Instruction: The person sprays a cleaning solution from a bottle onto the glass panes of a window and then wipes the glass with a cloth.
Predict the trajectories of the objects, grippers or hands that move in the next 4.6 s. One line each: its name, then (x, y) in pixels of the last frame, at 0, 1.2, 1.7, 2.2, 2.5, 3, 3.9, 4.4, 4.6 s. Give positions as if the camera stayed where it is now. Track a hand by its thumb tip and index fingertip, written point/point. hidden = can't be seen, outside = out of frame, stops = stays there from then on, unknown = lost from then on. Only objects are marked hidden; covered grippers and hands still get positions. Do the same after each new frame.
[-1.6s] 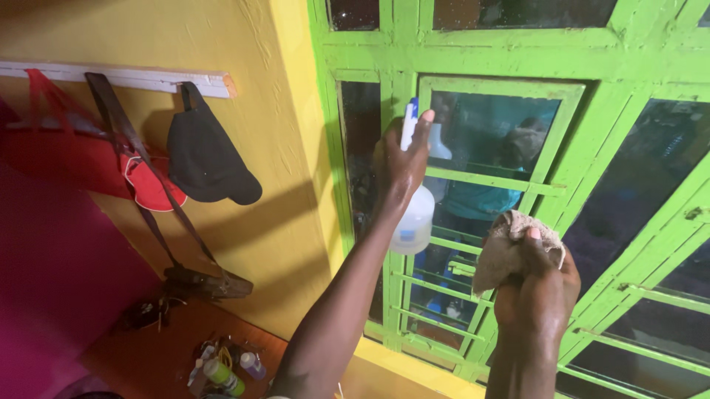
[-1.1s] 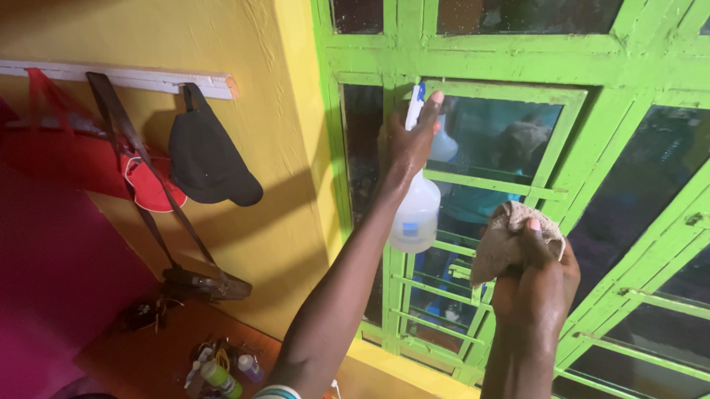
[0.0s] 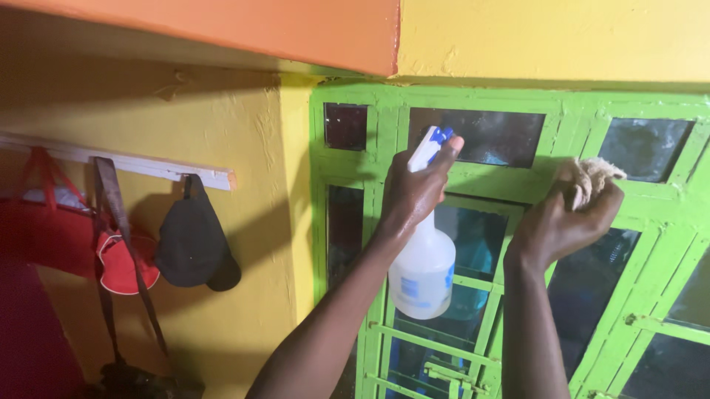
translucent spray bottle with blue nozzle: (423, 249) (377, 245) (368, 305) outside outside outside outside outside outside
beige cleaning cloth: (588, 180) (570, 147) (457, 146) (440, 319) outside outside outside outside outside
left hand: (460, 143)/(451, 175) (396, 146)/(396, 168) (385, 224)/(385, 230) (358, 353)/(357, 360) outside outside outside outside outside
right hand: (572, 175)/(582, 173) (555, 167)/(567, 139) (453, 158)/(447, 137) unknown

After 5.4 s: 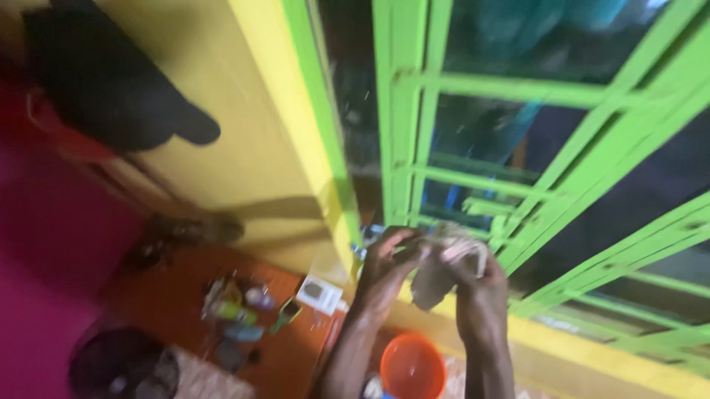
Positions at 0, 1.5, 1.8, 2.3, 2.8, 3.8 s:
left hand: (428, 249)/(428, 233) outside outside unknown

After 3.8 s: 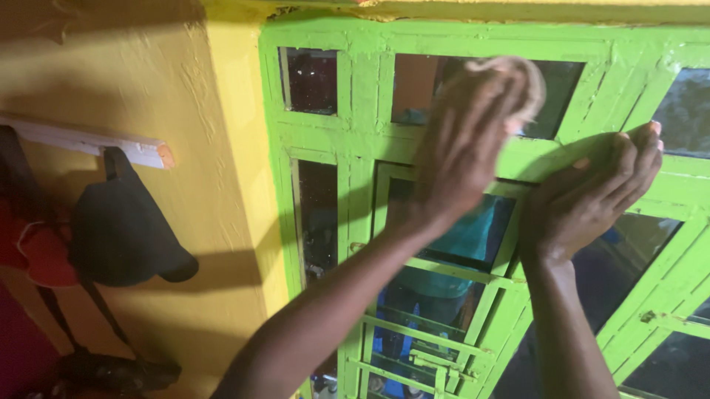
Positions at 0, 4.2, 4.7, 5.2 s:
beige cleaning cloth: (510, 86) (301, 69) (368, 43) (361, 63)
left hand: (508, 119)/(512, 77) (314, 88)/(311, 53) (360, 73)/(375, 45) (348, 96)/(367, 65)

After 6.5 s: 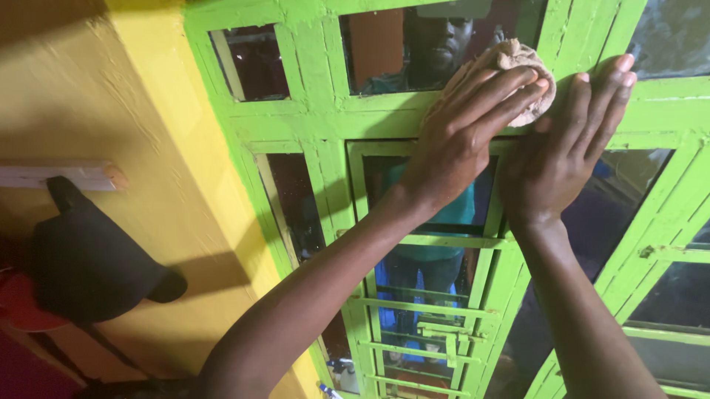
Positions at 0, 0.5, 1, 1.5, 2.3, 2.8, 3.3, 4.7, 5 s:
beige cleaning cloth: (510, 78) (510, 85) (516, 76) (493, 66) (526, 63) outside outside (340, 37) (304, 125)
left hand: (494, 107)/(541, 87) (501, 121)/(541, 100) (499, 106)/(544, 83) (463, 84)/(501, 53) (498, 84)/(524, 42) (330, 72)/(333, 65) (340, 97)/(345, 87) (269, 126)/(284, 129) (217, 122)/(263, 131)
right hand: (552, 111)/(581, 79) (537, 113)/(584, 79) (544, 130)/(582, 83) (556, 130)/(587, 83) (517, 77)/(547, 38) outside (446, 11)/(430, 5) (343, 69)/(321, 50) (302, 115)/(306, 102)

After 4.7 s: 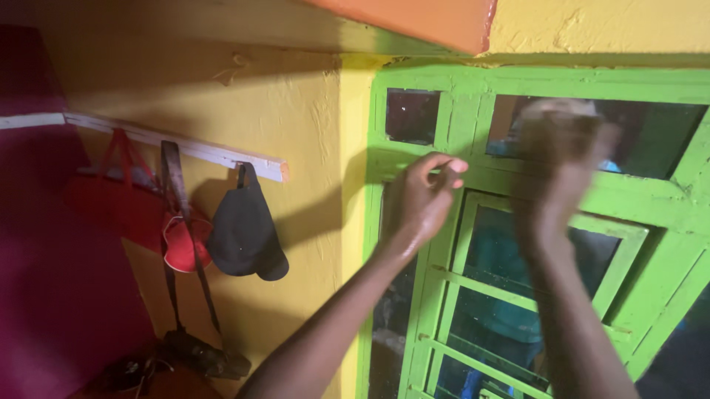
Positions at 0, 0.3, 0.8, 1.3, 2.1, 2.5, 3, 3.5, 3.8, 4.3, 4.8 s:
beige cleaning cloth: (557, 113) (486, 173) (471, 271) (478, 125) (409, 87) (411, 122) (442, 127) (420, 134) (423, 139) (439, 140) (453, 133)
left hand: (456, 167)/(461, 173) (419, 153)/(445, 169) (411, 220)/(431, 233) (467, 147)/(459, 122) (395, 99)/(395, 68) (394, 142)/(405, 110) (436, 138)/(444, 118) (404, 148)/(418, 127) (409, 153)/(424, 126) (427, 155)/(442, 135) (448, 137)/(450, 112)
right hand: (545, 137)/(538, 119) (489, 165)/(495, 156) (481, 277)/(486, 272) (494, 185)/(480, 141) (591, 160)/(594, 157) (582, 156)/(589, 174) (572, 164)/(584, 168) (574, 168)/(586, 170) (569, 164)/(586, 163) (566, 157)/(586, 166) (570, 152)/(591, 169)

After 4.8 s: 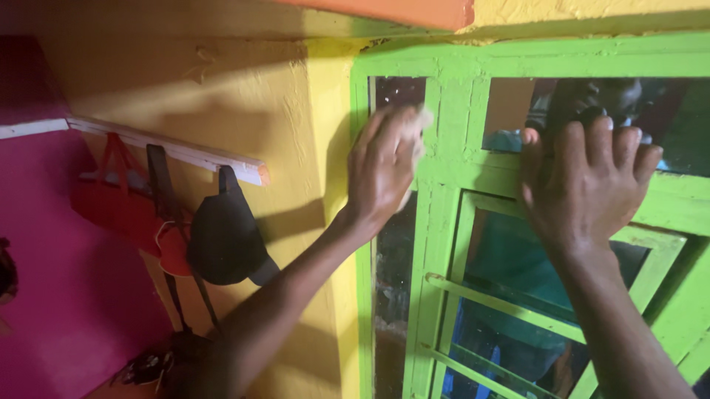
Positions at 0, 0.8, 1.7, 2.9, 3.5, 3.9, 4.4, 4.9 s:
beige cleaning cloth: (417, 131) (537, 137) (692, 132) (570, 157) (549, 188) (654, 207) outside hidden
left hand: (413, 135)/(412, 109) (517, 153)/(533, 123) (481, 120)/(483, 87) (465, 124)/(478, 90) (466, 125)/(478, 93) (469, 133)/(484, 97) stops
right hand: (545, 146)/(569, 164) (547, 147)/(575, 162) (702, 143)/(685, 150) (556, 166)/(543, 159) (540, 202)/(527, 183) (667, 208)/(665, 213) outside outside

